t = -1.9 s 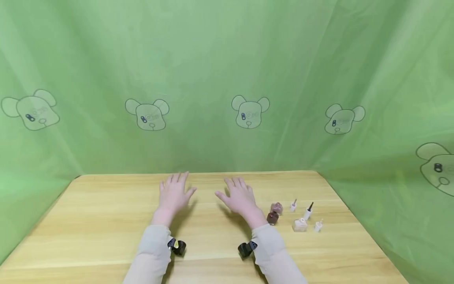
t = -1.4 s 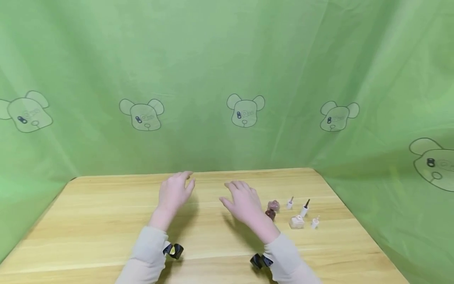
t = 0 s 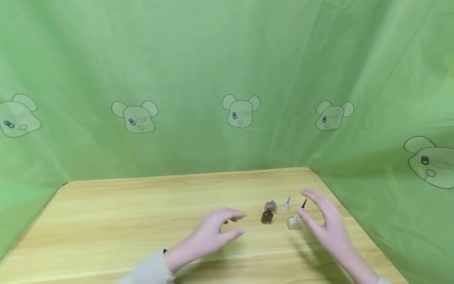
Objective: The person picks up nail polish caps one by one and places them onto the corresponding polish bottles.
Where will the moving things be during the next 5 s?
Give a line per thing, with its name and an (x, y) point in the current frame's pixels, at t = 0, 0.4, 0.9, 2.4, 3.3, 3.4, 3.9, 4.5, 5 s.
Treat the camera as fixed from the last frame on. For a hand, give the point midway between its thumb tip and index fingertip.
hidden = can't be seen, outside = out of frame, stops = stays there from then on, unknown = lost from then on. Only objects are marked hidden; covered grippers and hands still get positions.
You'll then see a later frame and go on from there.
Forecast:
cream nail polish bottle: (294, 223) (294, 223) (294, 223) (295, 223) (297, 225) (297, 225) (296, 231) (286, 238) (273, 242)
white cap with cream brush: (312, 223) (312, 223) (312, 223) (312, 223) (313, 224) (313, 224) (313, 225) (310, 230) (301, 237)
left hand: (257, 220) (276, 222) (295, 223) (308, 221) (308, 223) (308, 223) (309, 229) (298, 239) (285, 242)
right hand: (310, 201) (328, 196) (335, 200) (322, 222) (321, 222) (321, 222) (321, 223) (320, 229) (311, 236)

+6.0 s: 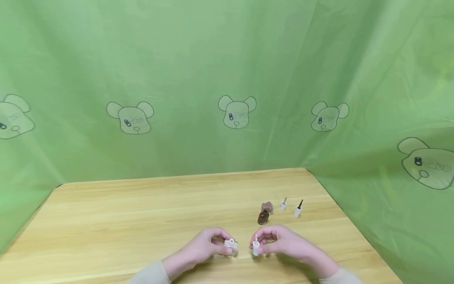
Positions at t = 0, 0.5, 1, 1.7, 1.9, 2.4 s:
cream nail polish bottle: (231, 246) (211, 230) (201, 219) (201, 220) (202, 220) (204, 224)
white cap with cream brush: (256, 248) (238, 232) (224, 219) (221, 212) stops
left hand: (244, 245) (224, 229) (215, 216) (214, 216) (215, 218) (218, 221)
right hand: (266, 246) (248, 230) (233, 216) (229, 211) stops

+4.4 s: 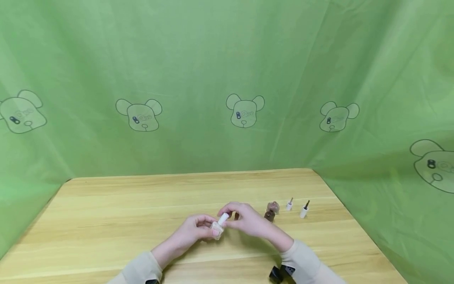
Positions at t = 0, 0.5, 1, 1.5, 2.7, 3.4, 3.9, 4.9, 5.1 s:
right hand: (230, 219) (229, 208) (230, 211) (231, 212) stops

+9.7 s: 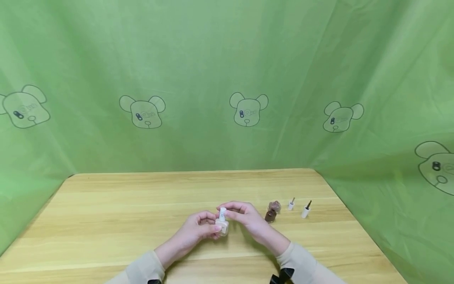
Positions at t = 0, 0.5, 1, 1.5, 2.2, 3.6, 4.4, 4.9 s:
cream nail polish bottle: (221, 226) (207, 206) (184, 187) (166, 184) (160, 189) stops
white cap with cream brush: (223, 213) (207, 196) (183, 179) (166, 177) (159, 182) stops
left hand: (232, 224) (218, 205) (195, 187) (179, 183) (171, 188) (170, 190) (163, 184) (183, 182)
right hand: (233, 209) (243, 199) (276, 186) (311, 188) (324, 190) (319, 205) (315, 208) (315, 207)

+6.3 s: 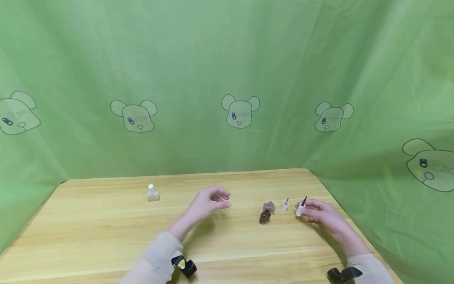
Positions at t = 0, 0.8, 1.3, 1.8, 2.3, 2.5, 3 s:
dark red nail polish bottle: (265, 217) (265, 217) (265, 217) (265, 216) (262, 215) (260, 215) (246, 208)
white cap with dark red brush: (300, 210) (299, 210) (296, 212) (294, 213) (291, 214) (290, 215) (283, 215)
left hand: (242, 198) (260, 199) (273, 210) (277, 214) (274, 214) (272, 214) (259, 206)
right hand: (309, 207) (308, 207) (307, 208) (304, 208) (300, 209) (299, 210) (292, 210)

